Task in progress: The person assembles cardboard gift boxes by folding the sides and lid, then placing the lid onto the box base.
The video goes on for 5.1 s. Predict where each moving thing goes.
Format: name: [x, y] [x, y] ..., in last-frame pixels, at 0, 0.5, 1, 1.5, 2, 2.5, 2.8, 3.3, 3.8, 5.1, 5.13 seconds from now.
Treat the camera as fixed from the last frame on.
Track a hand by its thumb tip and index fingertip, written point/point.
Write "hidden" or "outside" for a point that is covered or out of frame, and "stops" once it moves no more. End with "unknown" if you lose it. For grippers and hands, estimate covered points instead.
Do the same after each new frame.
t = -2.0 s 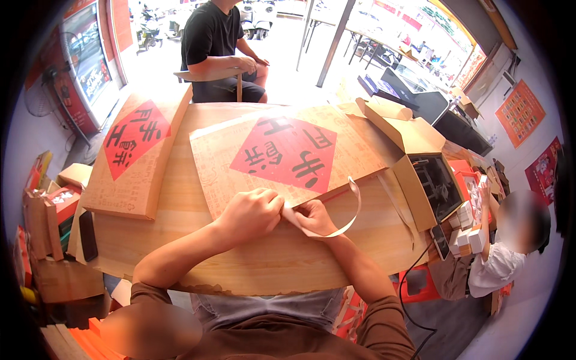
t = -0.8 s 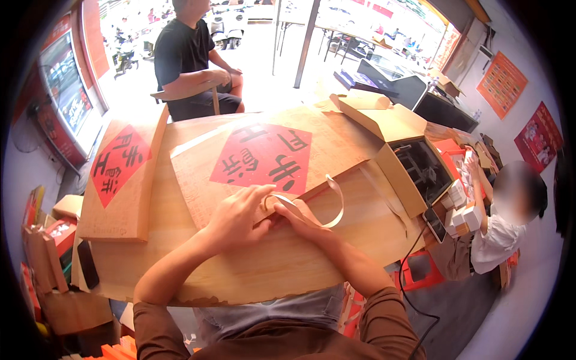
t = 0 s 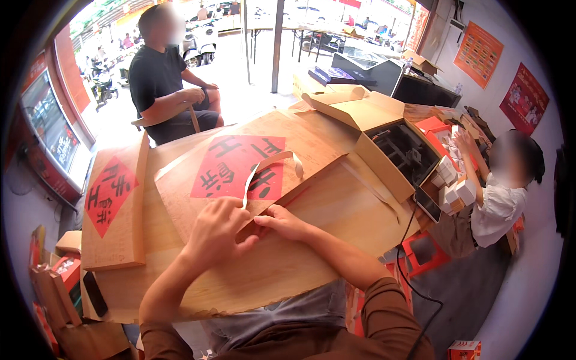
kraft paper gift bag with red diamond: [245, 171] [242, 166] [227, 163] [223, 164] [237, 170] [240, 171] [240, 171] [237, 172] [234, 176] [233, 170] [233, 170]
beige ribbon handle: [268, 160] [270, 152] [254, 149] [249, 147] [270, 164] [266, 168] [266, 168] [266, 168] [266, 168] [260, 164] [259, 162]
beige ribbon handle: [375, 192] [375, 192] [299, 195] [281, 238] [267, 224] [271, 218] [264, 219] [267, 232] [262, 242] stops
left hand: [245, 228]/[243, 204] [221, 212]/[217, 206] [212, 199]/[207, 198] [207, 198]/[203, 198] [238, 236]/[234, 223] [263, 262]/[264, 256] [271, 257]/[267, 251] [255, 221]/[258, 241] [249, 218]/[255, 234] [243, 224]/[250, 236] [242, 224]/[251, 234]
right hand: [255, 219]/[247, 219] [334, 166]/[337, 165] [303, 199]/[305, 199] [268, 219]/[269, 224] [272, 197]/[265, 205] [270, 199]/[264, 206] [268, 199]/[262, 202] [266, 202]/[263, 215] [265, 208]/[266, 224] [271, 213]/[264, 198] [271, 211]/[264, 197]

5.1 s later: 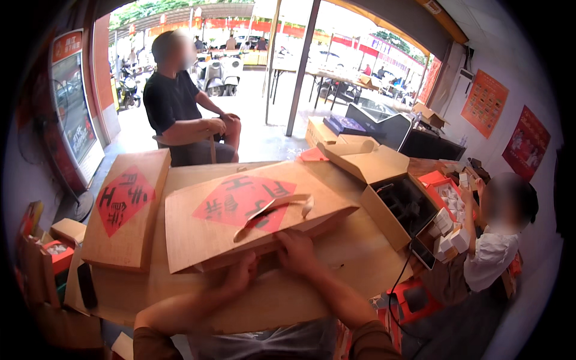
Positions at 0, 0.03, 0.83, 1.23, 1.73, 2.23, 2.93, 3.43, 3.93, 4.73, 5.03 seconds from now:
kraft paper gift bag with red diamond: [249, 204] [249, 204] [248, 211] [248, 211] [249, 211] [249, 213] [250, 214] [239, 207] [230, 208] [231, 204] [228, 203]
beige ribbon handle: [279, 202] [279, 201] [275, 203] [275, 206] [274, 212] [276, 209] [277, 212] [255, 206] [237, 214] [234, 206] [230, 205]
beige ribbon handle: [268, 273] [268, 273] [268, 272] [269, 270] [269, 270] [273, 270] [279, 279] [288, 284] [287, 275] [212, 276] [237, 293]
left hand: [251, 254]/[256, 266] [250, 255]/[256, 264] [261, 254]/[261, 257] [260, 253]/[262, 246] [260, 252]/[264, 248] [264, 254]/[268, 258] [260, 260]/[262, 257] [262, 284]/[247, 280] [276, 293]/[282, 282] [273, 267]/[271, 271] [267, 253]/[270, 266]
right hand: [279, 248]/[275, 234] [279, 246]/[275, 233] [280, 248]/[272, 234] [278, 248]/[270, 235] [272, 250]/[269, 241] [273, 242]/[272, 245] [284, 250]/[280, 241] [302, 236]/[307, 232] [282, 249]/[287, 239] [282, 244]/[288, 235] [278, 246]/[282, 236]

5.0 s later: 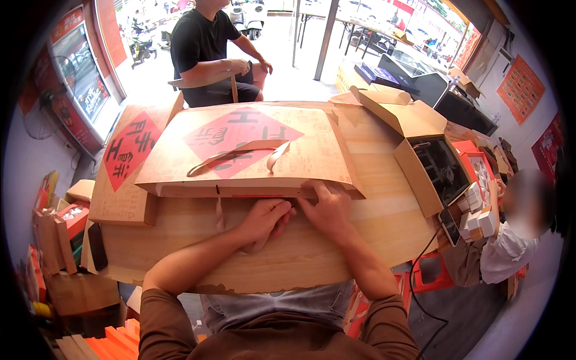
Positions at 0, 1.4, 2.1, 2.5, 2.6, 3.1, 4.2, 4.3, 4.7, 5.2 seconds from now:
beige ribbon handle: [248, 146] [245, 147] [246, 145] [245, 144] [245, 144] [245, 150] [249, 151] [251, 153] [258, 157] [272, 147]
beige ribbon handle: [252, 247] [256, 249] [257, 249] [257, 248] [257, 248] [259, 248] [220, 218] [220, 220] [232, 220] [277, 252]
left hand: [288, 203]/[290, 217] [291, 201]/[299, 208] [288, 202]/[295, 210] [292, 204]/[296, 210] [292, 203]/[296, 208] [291, 204]/[295, 211] [297, 214]/[297, 221] [297, 214]/[297, 221] [301, 229]/[297, 231] [223, 187]/[227, 163]
right hand: [301, 195]/[307, 184] [299, 199]/[299, 189] [301, 196]/[301, 187] [302, 195]/[301, 188] [301, 196]/[301, 188] [298, 200]/[299, 192] [308, 191]/[308, 187] [308, 196]/[307, 189] [315, 201]/[309, 189] [318, 197]/[316, 183]

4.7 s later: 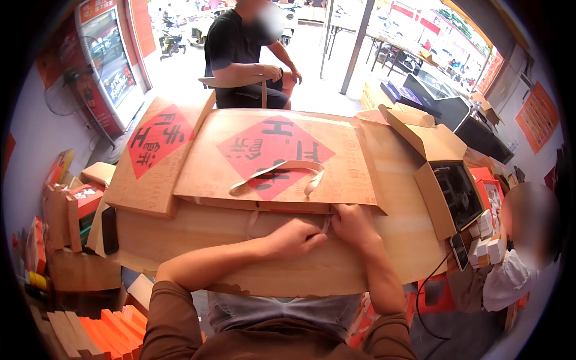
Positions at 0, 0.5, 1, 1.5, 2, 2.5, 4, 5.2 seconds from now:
kraft paper gift bag with red diamond: [276, 157] [285, 152] [298, 161] [301, 171] [305, 180] [312, 176] [300, 146] [327, 167]
beige ribbon handle: [286, 165] [302, 157] [322, 164] [340, 162] [343, 171] [354, 164] [311, 124] [317, 149]
beige ribbon handle: [254, 223] [294, 259] [309, 255] [343, 251] [368, 227] [396, 201] [337, 114] [325, 122]
left hand: [321, 239]/[316, 241] [250, 190]/[257, 167] [261, 195]/[264, 177] [258, 190]/[247, 150] [248, 178]/[238, 153] [251, 142]/[256, 152] [260, 162]/[240, 133] [222, 124]/[209, 108]
right hand: [336, 213]/[332, 202] [339, 210]/[339, 196] [317, 215]/[325, 204] [351, 188]/[343, 179] [353, 192]/[351, 180] [364, 182]/[366, 167] [355, 201]/[366, 197] [434, 210]/[434, 199]

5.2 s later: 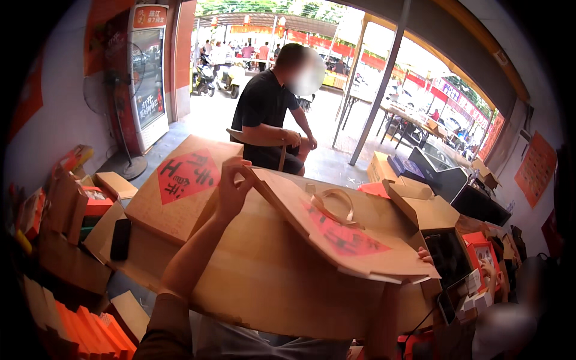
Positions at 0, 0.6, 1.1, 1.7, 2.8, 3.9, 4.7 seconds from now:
kraft paper gift bag with red diamond: [335, 229] [337, 223] [342, 235] [342, 230] [340, 207] [321, 215] [324, 220]
beige ribbon handle: [328, 214] [336, 206] [334, 214] [337, 211] [347, 164] [341, 182] [332, 185]
beige ribbon handle: [338, 193] [344, 193] [348, 192] [351, 189] [330, 156] hidden hidden
left hand: [253, 180]/[245, 163] [255, 178]/[249, 167] [280, 249]/[287, 231] [287, 234]/[291, 232] [267, 192]/[266, 191] [253, 194]/[225, 179] [259, 194]/[230, 184]
right hand: [422, 270]/[423, 261] [431, 266]/[428, 257] [417, 269]/[425, 258] [421, 264]/[419, 255] [377, 253]/[404, 230] [393, 248]/[396, 242] [404, 247]/[404, 244]

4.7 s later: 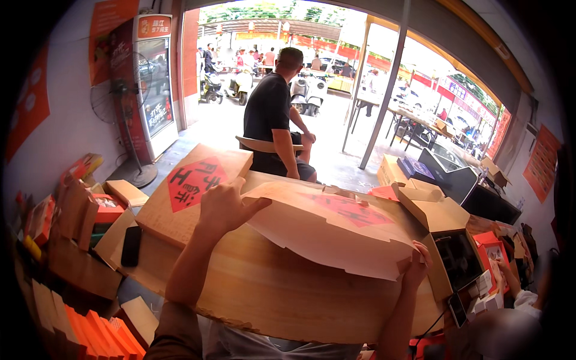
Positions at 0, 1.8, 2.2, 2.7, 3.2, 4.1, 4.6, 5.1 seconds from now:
kraft paper gift bag with red diamond: [333, 225] [339, 226] [340, 225] [335, 222] [342, 225] [344, 226] [346, 225] [340, 221]
beige ribbon handle: [340, 191] hidden hidden hidden [351, 190] [348, 193] [353, 189] [340, 188]
left hand: [268, 201]/[239, 191] [260, 184]/[259, 169] [265, 188]/[265, 182] [254, 191]/[254, 195] [270, 211]/[275, 198] [269, 211]/[275, 209] [275, 215]/[281, 209] [251, 179]/[254, 186]
right hand: [413, 250]/[413, 247] [422, 250]/[422, 245] [422, 249]/[421, 245] [421, 251]/[421, 246] [424, 254]/[430, 241] [425, 246]/[434, 237] [428, 249]/[434, 237] [408, 281]/[409, 259]

